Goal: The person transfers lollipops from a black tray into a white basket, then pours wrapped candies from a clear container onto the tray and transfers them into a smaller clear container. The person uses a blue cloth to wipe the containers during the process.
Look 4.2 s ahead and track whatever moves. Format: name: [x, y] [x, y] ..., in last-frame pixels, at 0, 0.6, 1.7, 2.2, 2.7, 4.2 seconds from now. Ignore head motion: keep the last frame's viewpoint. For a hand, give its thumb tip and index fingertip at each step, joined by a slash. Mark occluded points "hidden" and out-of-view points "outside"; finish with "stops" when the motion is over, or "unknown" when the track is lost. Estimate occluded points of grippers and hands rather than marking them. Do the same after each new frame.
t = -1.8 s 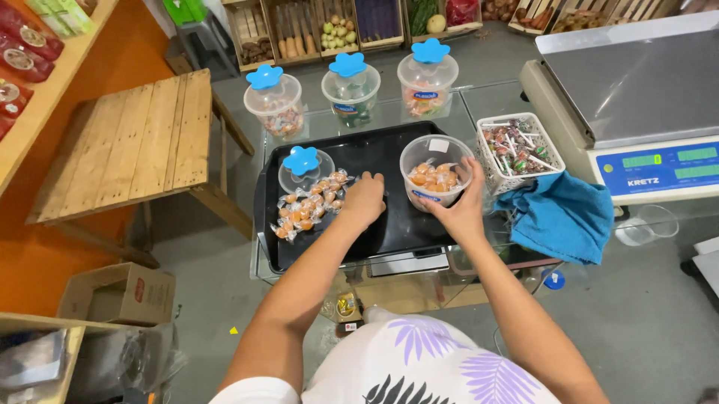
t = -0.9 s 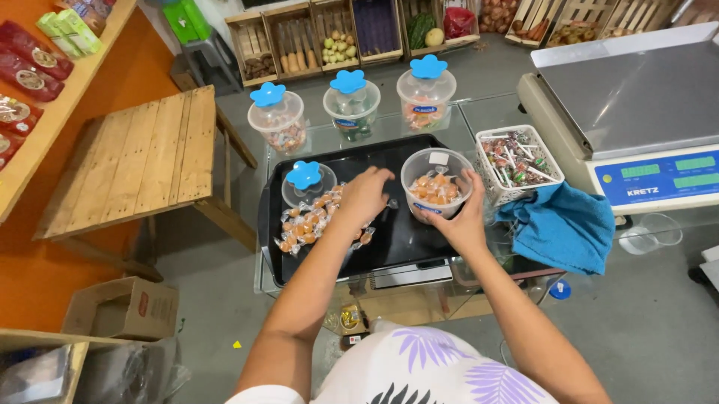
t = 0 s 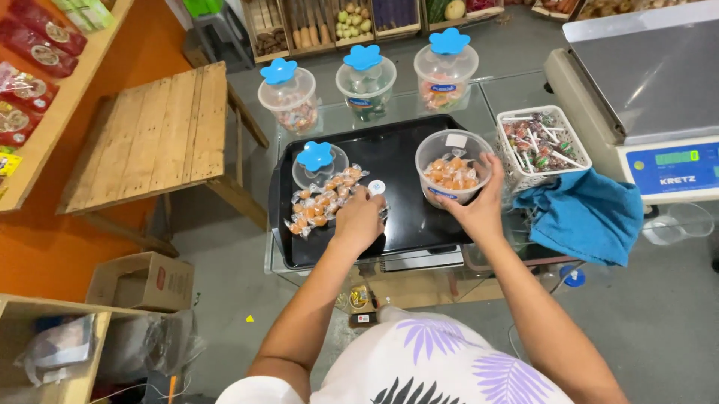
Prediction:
left hand: [378, 226]/[381, 208] [390, 206]/[397, 200] [398, 213]/[398, 204] [369, 204]/[371, 186] [423, 157]/[432, 126] [357, 224]/[323, 191]
right hand: [434, 201]/[490, 154] [435, 199]/[490, 153] [436, 203]/[490, 158] [436, 202]/[488, 157] [435, 201]/[489, 156] [409, 225]/[442, 193]

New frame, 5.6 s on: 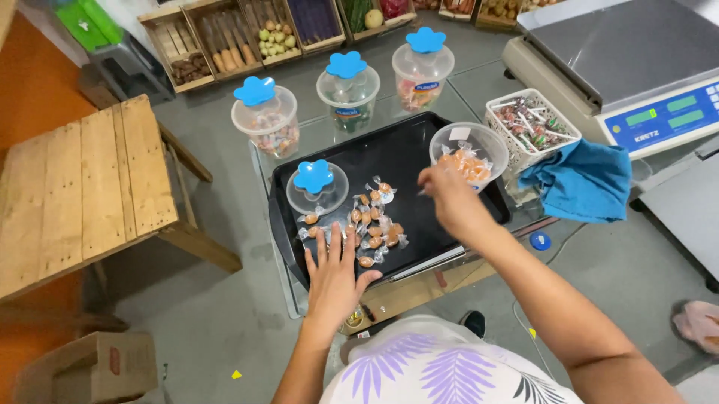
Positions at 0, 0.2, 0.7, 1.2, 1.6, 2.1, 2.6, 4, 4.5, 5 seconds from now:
orange wrapped candy: [384, 187] [384, 187] [384, 187] [371, 189] [445, 151] hidden hidden hidden hidden hidden
right hand: [428, 184]/[421, 180] [463, 149]/[466, 140] [460, 148]/[451, 134] [375, 199]/[377, 192] [453, 160]/[455, 156] [405, 213]/[395, 195] [410, 229]/[405, 219] [425, 197]/[422, 187] [478, 143]/[459, 122] [386, 216]/[382, 211]

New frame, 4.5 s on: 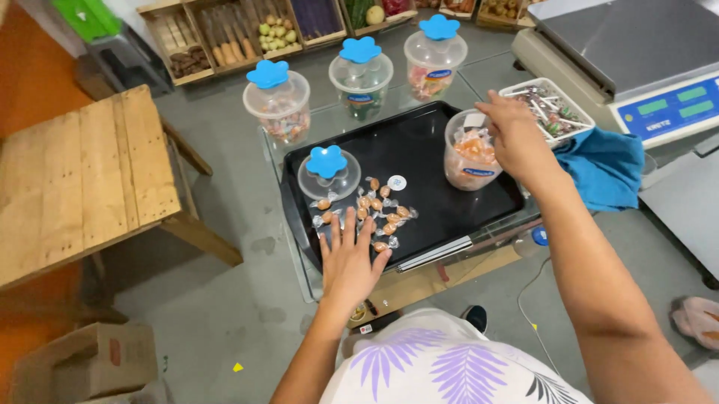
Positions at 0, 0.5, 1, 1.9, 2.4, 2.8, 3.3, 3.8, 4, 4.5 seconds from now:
left hand: [389, 252]/[369, 221] [388, 252]/[368, 224] [387, 253]/[367, 225] [386, 252]/[367, 228] [387, 255]/[366, 226] [387, 255]/[361, 225] [388, 254]/[364, 228] [387, 254]/[367, 230] [388, 253]/[368, 230] [367, 233]/[320, 205]
right hand: [496, 128]/[477, 107] [398, 202]/[394, 198] [469, 130]/[463, 127] [383, 189]/[376, 190] [426, 160]/[419, 153] [383, 200]/[375, 195] [496, 132]/[490, 107] [392, 220]/[368, 210] [380, 208]/[376, 205] [453, 167]/[447, 158]

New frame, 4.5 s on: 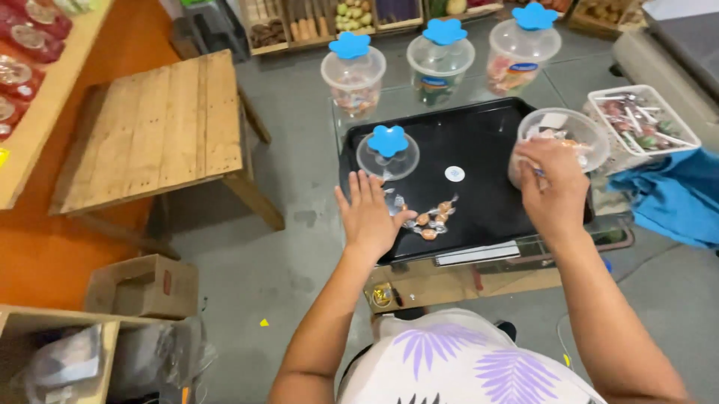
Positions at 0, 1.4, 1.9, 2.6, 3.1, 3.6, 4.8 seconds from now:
orange wrapped candy: hidden [431, 182] [431, 182] [431, 182] [426, 172] [542, 123] hidden
left hand: [414, 214]/[373, 180] [405, 221]/[399, 218] [408, 219]/[402, 221] [412, 227]/[408, 210] [414, 227]/[407, 217] stops
right hand: [519, 161]/[514, 150] [550, 149]/[545, 124] [438, 212]/[425, 199] [487, 156]/[475, 143] [422, 188]/[419, 181] [542, 120]/[551, 109] [526, 141]/[528, 142]

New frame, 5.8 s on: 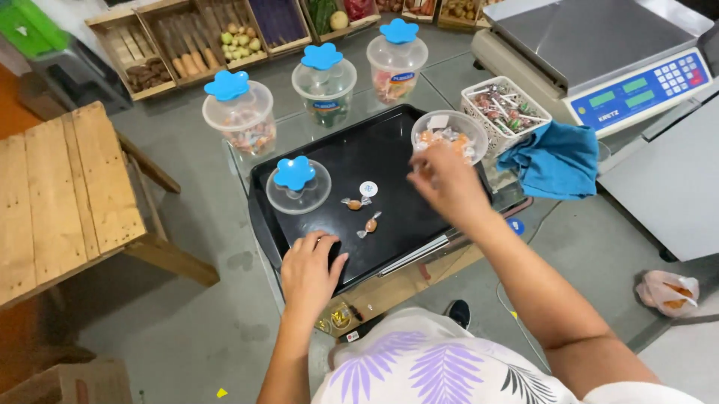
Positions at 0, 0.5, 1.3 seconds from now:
right hand: [410, 179]/[413, 164] [366, 236]/[358, 229] [362, 215]/[356, 213]

